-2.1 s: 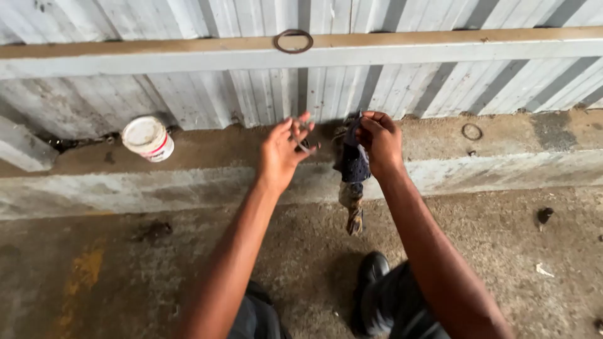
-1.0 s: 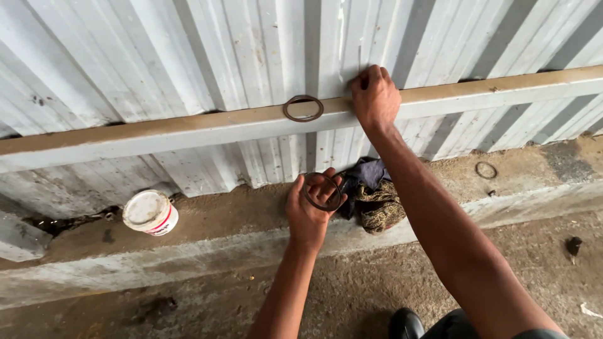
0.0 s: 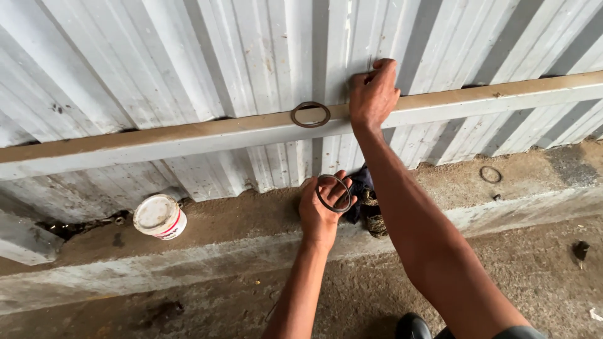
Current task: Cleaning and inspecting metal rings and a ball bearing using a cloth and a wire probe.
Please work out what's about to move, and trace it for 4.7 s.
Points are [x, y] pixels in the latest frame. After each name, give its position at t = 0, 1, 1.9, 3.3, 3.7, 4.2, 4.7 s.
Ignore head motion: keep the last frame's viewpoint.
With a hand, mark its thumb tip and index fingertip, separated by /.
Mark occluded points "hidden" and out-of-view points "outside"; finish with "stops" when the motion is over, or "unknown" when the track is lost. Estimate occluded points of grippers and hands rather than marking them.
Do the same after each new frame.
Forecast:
silver metal ring: [334, 193] [328, 194] [311, 192] [309, 188] [314, 192] [321, 195] [327, 198]
thin wire probe: [376, 62] [391, 33] [359, 164] [345, 163] [349, 163] [342, 169] [350, 166]
left hand: [312, 180]/[332, 183] [309, 180]/[329, 182] [286, 185]/[310, 166] [282, 178]/[311, 164] [285, 175]/[322, 170] [291, 176]/[331, 178] [305, 176]/[335, 183]
right hand: [366, 78]/[377, 67] [407, 13]/[410, 15] [368, 162]/[372, 159] [358, 162]/[363, 159] [360, 161]/[363, 159] [354, 166]/[358, 163] [348, 169]/[349, 167]

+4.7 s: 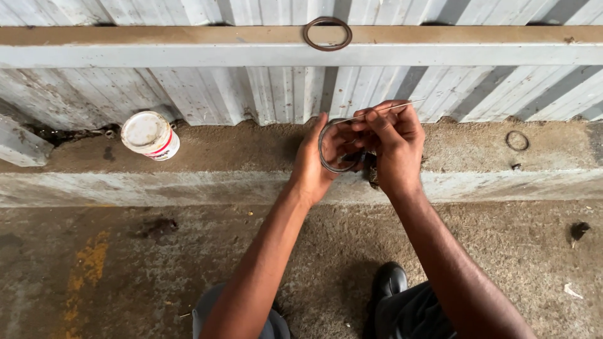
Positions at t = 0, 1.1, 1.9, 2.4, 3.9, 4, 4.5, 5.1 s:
silver metal ring: [341, 146] [339, 144] [323, 130] [324, 129] [323, 137] [323, 138] [334, 145] [333, 143]
thin wire probe: [379, 110] [358, 130] [415, 75] [407, 75] [393, 130] [392, 130] [381, 130] [383, 127]
left hand: [319, 115]/[354, 128] [325, 110]/[361, 136] [296, 108]/[336, 113] [298, 106]/[338, 112] [297, 121]/[331, 104] [296, 122]/[331, 106] [313, 125]/[346, 115] [307, 118]/[344, 113]
right hand: [375, 114]/[376, 111] [352, 139]/[353, 139] [407, 71]/[413, 71] [411, 77]/[412, 76] [384, 127]/[389, 125] stops

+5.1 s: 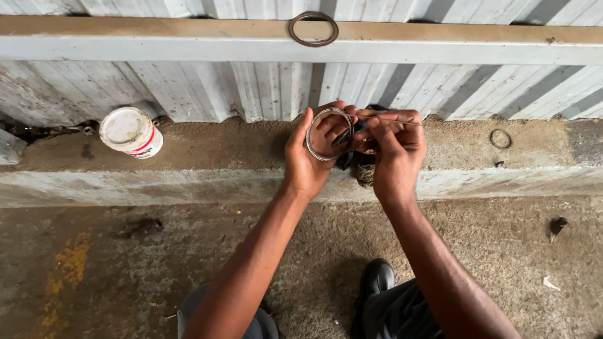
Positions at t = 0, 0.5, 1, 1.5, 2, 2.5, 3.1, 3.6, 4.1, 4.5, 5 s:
thin wire probe: [380, 119] [386, 114] [382, 115] [382, 115] [381, 113] [373, 116] [372, 119] [369, 119] stops
left hand: [304, 109]/[341, 104] [320, 114]/[341, 115] [320, 111]/[344, 118] [307, 106]/[348, 116] [303, 106]/[347, 110] [299, 105]/[344, 108] [291, 105]/[339, 107] [296, 104]/[339, 106] [302, 105]/[342, 109] [299, 106]/[343, 111] [301, 104]/[349, 113]
right hand: [376, 119]/[382, 119] [386, 114]/[392, 118] [381, 116]/[384, 117] [377, 115]/[379, 115] [384, 114]/[389, 112] [376, 118]/[381, 116] [374, 120]/[379, 118] [374, 119]/[378, 118] [370, 122]/[375, 120] stops

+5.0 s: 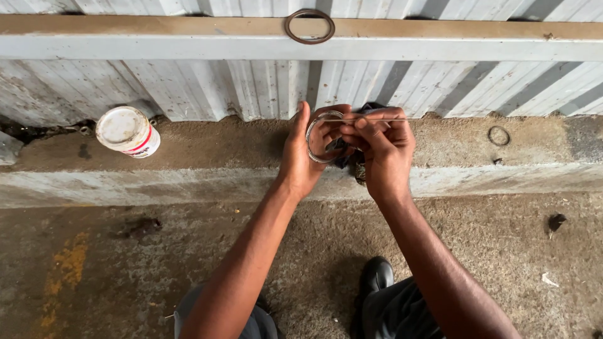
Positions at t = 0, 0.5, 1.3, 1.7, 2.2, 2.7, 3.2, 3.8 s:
silver metal ring: [326, 137] [325, 135] [316, 130] [315, 128] [308, 134] [305, 132] [304, 131] [299, 127]
thin wire probe: [365, 120] [367, 121] [361, 123] [360, 125] [353, 127] [365, 117] stops
left hand: [299, 103]/[347, 112] [301, 105]/[343, 111] [310, 105]/[331, 104] [309, 105]/[327, 107] [301, 105]/[319, 110] [294, 104]/[313, 107] [285, 101]/[311, 103] [282, 99]/[303, 97]
right hand: [366, 121]/[369, 117] [366, 124]/[365, 128] [360, 123]/[362, 124] [358, 124]/[358, 126] [348, 132]/[350, 130] [367, 119]/[366, 119] [367, 118]/[371, 115] [372, 119]/[372, 117]

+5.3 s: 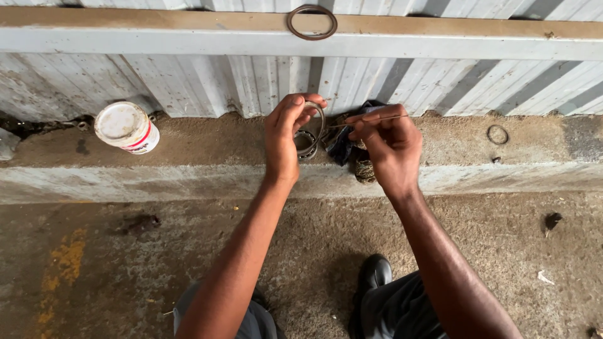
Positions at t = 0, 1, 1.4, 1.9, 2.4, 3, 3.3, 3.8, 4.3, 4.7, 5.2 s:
silver metal ring: [309, 126] [312, 131] [304, 127] [300, 124] [307, 132] [296, 124] [307, 121] [313, 121] stops
thin wire probe: [364, 121] [347, 130] [349, 128] [342, 132] [366, 116] [381, 108] [404, 67] [402, 67] [414, 32] stops
left hand: [299, 100]/[318, 101] [301, 106]/[318, 107] [290, 103]/[308, 99] [264, 97]/[301, 96] [272, 94]/[311, 103] [259, 91]/[295, 94] [272, 90]/[306, 92] [281, 89]/[311, 91] [287, 93]/[314, 94] stops
right hand: [365, 121]/[367, 121] [346, 132]/[347, 129] [349, 130]/[350, 127] [341, 132]/[345, 131] [369, 117]/[369, 115] [377, 108]/[377, 111] [402, 63]/[402, 63] [407, 71]/[410, 74] [413, 22]/[416, 20] [432, 1]/outside [421, 7]/[421, 1]

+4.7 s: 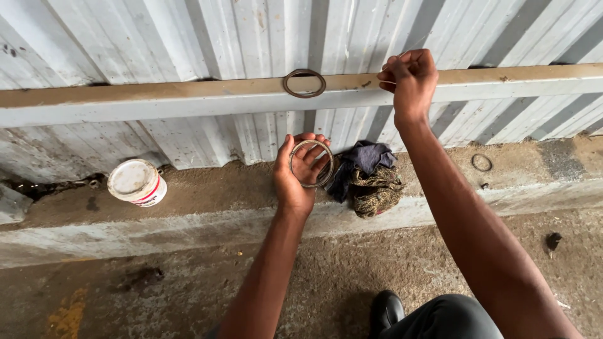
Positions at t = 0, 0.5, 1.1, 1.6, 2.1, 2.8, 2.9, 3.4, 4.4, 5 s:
silver metal ring: [311, 164] [311, 163] [310, 163] [310, 163] [305, 160] [305, 166] [306, 166] [308, 170] [309, 174] [308, 176]
thin wire probe: [391, 83] [387, 82] [390, 61] [395, 62] [395, 116] [356, 146] [357, 144] [353, 146] [339, 155] [334, 158]
left hand: [286, 138]/[308, 138] [286, 138]/[308, 138] [285, 138]/[306, 138] [285, 139]/[307, 138] [276, 137]/[301, 135] [272, 138]/[307, 140] [274, 138]/[309, 142] [282, 140]/[313, 144] [288, 139]/[318, 154] [284, 138]/[326, 152]
right hand: [395, 60]/[399, 59] [388, 65]/[387, 60] [388, 62]/[392, 62] [391, 64]/[396, 65] [389, 117]/[390, 111] [358, 146]/[363, 141] [359, 145]/[363, 140] [356, 146]/[359, 141] [344, 154]/[343, 152] [333, 161]/[335, 156]

